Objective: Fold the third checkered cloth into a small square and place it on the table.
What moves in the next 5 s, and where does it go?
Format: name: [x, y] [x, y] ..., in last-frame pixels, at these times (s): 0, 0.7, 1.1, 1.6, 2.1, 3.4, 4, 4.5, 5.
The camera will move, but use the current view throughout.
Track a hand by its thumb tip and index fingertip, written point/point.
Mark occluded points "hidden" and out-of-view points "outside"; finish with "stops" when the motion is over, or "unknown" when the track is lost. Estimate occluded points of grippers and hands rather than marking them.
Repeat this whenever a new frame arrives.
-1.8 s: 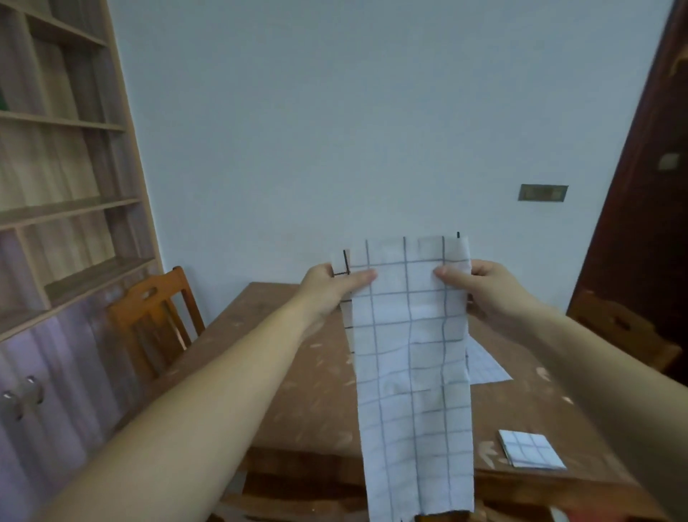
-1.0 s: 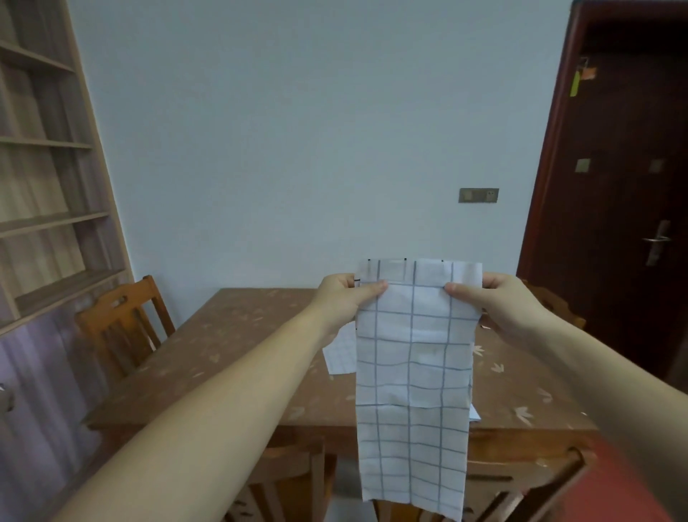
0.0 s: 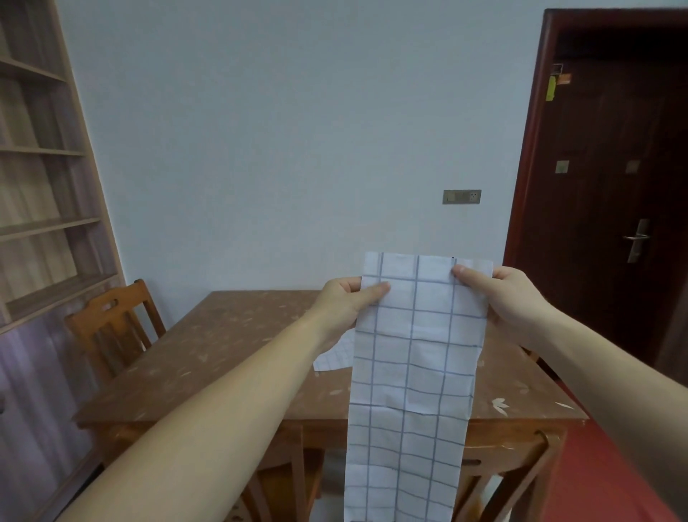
white checkered cloth: [412, 385] [418, 369] [405, 392] [405, 407] [410, 400] [398, 381] [405, 390] [412, 405] [410, 394]
left hand: [386, 282]/[389, 295] [393, 306]/[391, 307] [378, 289]/[381, 295] [380, 316]/[379, 320] [385, 336]/[367, 323] [360, 316]/[361, 312] [355, 313]/[358, 326] [411, 317]/[410, 322] [392, 301]/[395, 308]
right hand: [453, 267]/[448, 276] [455, 285]/[441, 300] [444, 318]/[440, 331] [440, 337]/[429, 334] [449, 325]/[467, 295] [457, 319]/[452, 309] [456, 316]/[457, 320] [417, 307]/[418, 309] [417, 339]/[420, 354]

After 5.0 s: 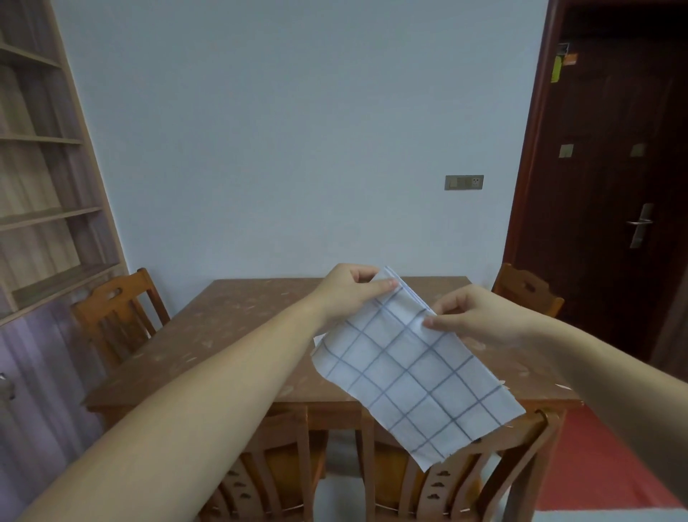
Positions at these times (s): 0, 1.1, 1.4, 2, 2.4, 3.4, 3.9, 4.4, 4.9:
white checkered cloth: [414, 371] [386, 348] [393, 367] [406, 388] [438, 375] [425, 342] [421, 332] [424, 347] [442, 353]
left hand: [397, 281]/[399, 288] [359, 279]/[364, 286] [368, 283]/[374, 292] [393, 278]/[396, 293] [391, 310]/[379, 317] [390, 307]/[386, 310] [382, 302]/[370, 303] [374, 300]/[369, 309] [444, 327]/[437, 332]
right hand: [421, 318]/[424, 333] [428, 343]/[434, 352] [431, 346]/[434, 356] [411, 338]/[421, 352] [447, 326]/[444, 343] [462, 298]/[456, 277] [466, 313]/[466, 301] [464, 313]/[469, 325] [450, 300]/[449, 306]

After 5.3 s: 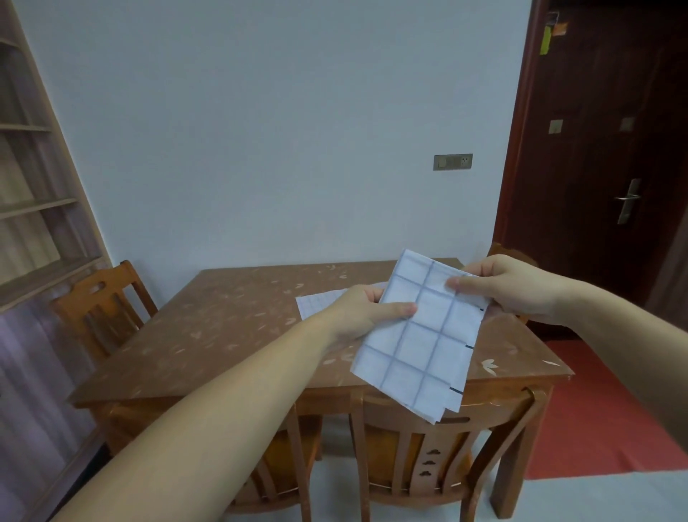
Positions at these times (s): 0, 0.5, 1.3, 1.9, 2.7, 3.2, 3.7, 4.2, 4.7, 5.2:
white checkered cloth: [423, 334] [420, 302] [425, 313] [424, 322] [429, 337] [415, 314] [416, 305] [409, 332] [417, 329] [400, 294]
left hand: [414, 309]/[415, 310] [403, 287]/[399, 297] [383, 297]/[391, 290] [396, 308]/[404, 300] [390, 318]/[396, 325] [399, 282]/[401, 294] [395, 278]/[399, 286] [391, 276]/[390, 298] [409, 328]/[405, 332] [398, 309]/[394, 320]
right hand: [447, 284]/[444, 302] [431, 296]/[421, 296] [467, 306]/[444, 311] [459, 297]/[445, 304] [440, 328]/[460, 346] [433, 324]/[423, 323] [435, 302]/[429, 308] [424, 308]/[418, 320] [426, 319]/[419, 319] [419, 289]/[406, 304]

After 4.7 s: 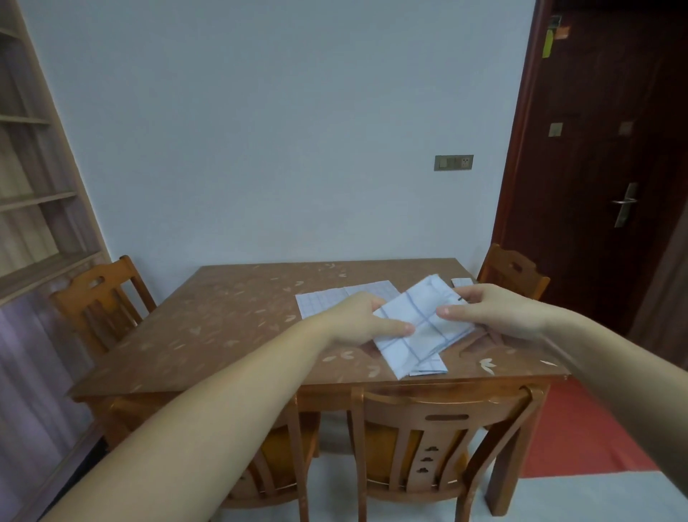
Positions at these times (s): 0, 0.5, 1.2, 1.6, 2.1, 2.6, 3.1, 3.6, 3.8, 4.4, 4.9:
white checkered cloth: [421, 325] [405, 291] [403, 311] [400, 325] [349, 347] [306, 355] [215, 362] [210, 338] [212, 338] [241, 348] [244, 360]
left hand: [413, 325]/[410, 328] [403, 306]/[398, 316] [389, 288]/[398, 303] [380, 284]/[390, 304] [322, 312]/[330, 333] [273, 361]/[274, 360] [184, 353]/[189, 354] [180, 334]/[185, 331] [188, 339]/[192, 337] [214, 351]/[220, 347] [219, 362]/[222, 359]
right hand: [431, 315]/[424, 315] [424, 286]/[411, 301] [415, 291]/[405, 303] [420, 297]/[403, 303] [362, 376]/[357, 379] [318, 352]/[321, 354] [216, 365]/[218, 361] [218, 332]/[223, 341] [220, 332]/[221, 338] [251, 352]/[251, 352] [254, 359]/[256, 359]

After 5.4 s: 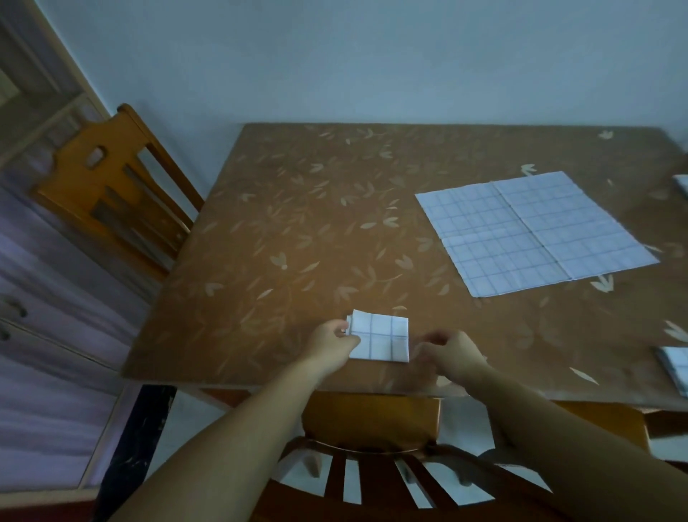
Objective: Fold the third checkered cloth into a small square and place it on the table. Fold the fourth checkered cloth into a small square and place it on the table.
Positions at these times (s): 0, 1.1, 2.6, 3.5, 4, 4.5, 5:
white checkered cloth: [527, 231] [527, 231] [527, 231] [565, 277] outside outside outside
left hand: [357, 336]/[349, 324] [641, 286]/[625, 263] [522, 264]/[495, 245] [568, 281]/[547, 252] outside outside outside
right hand: [421, 347]/[417, 346] outside [560, 260]/[567, 241] [616, 261]/[606, 267] outside outside outside

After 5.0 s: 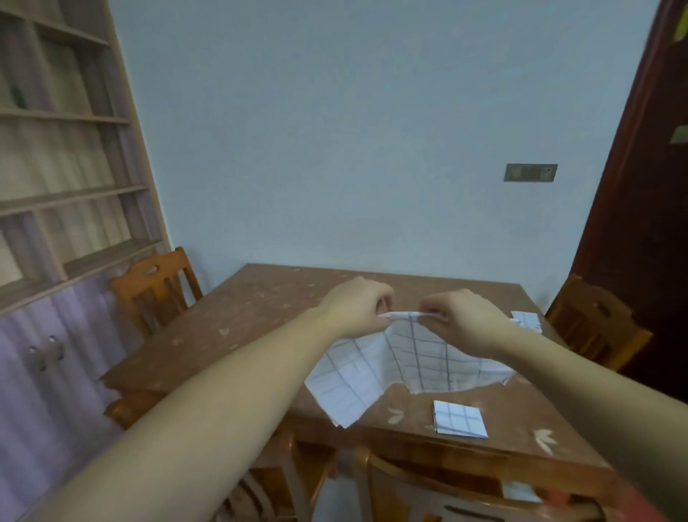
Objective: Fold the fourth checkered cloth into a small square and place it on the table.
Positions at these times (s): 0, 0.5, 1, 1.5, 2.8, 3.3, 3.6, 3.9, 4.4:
white checkered cloth: [398, 361] [327, 433] [236, 441] [233, 409] [250, 374] [252, 380] [240, 396] [244, 380] [274, 349]
left hand: [390, 319]/[389, 314] [323, 330]/[323, 332] [243, 338]/[242, 345] [229, 317]/[242, 303] [248, 272]/[249, 282] [254, 271]/[258, 279] [253, 271]/[260, 288] [242, 281]/[209, 310] [249, 318]/[256, 331]
right hand: [419, 316]/[428, 325] [344, 357]/[358, 344] [275, 339]/[273, 340] [283, 317]/[242, 317] [303, 328]/[326, 334] [295, 285]/[313, 277] [250, 287]/[266, 319] [279, 257]/[296, 294] [305, 251]/[316, 288]

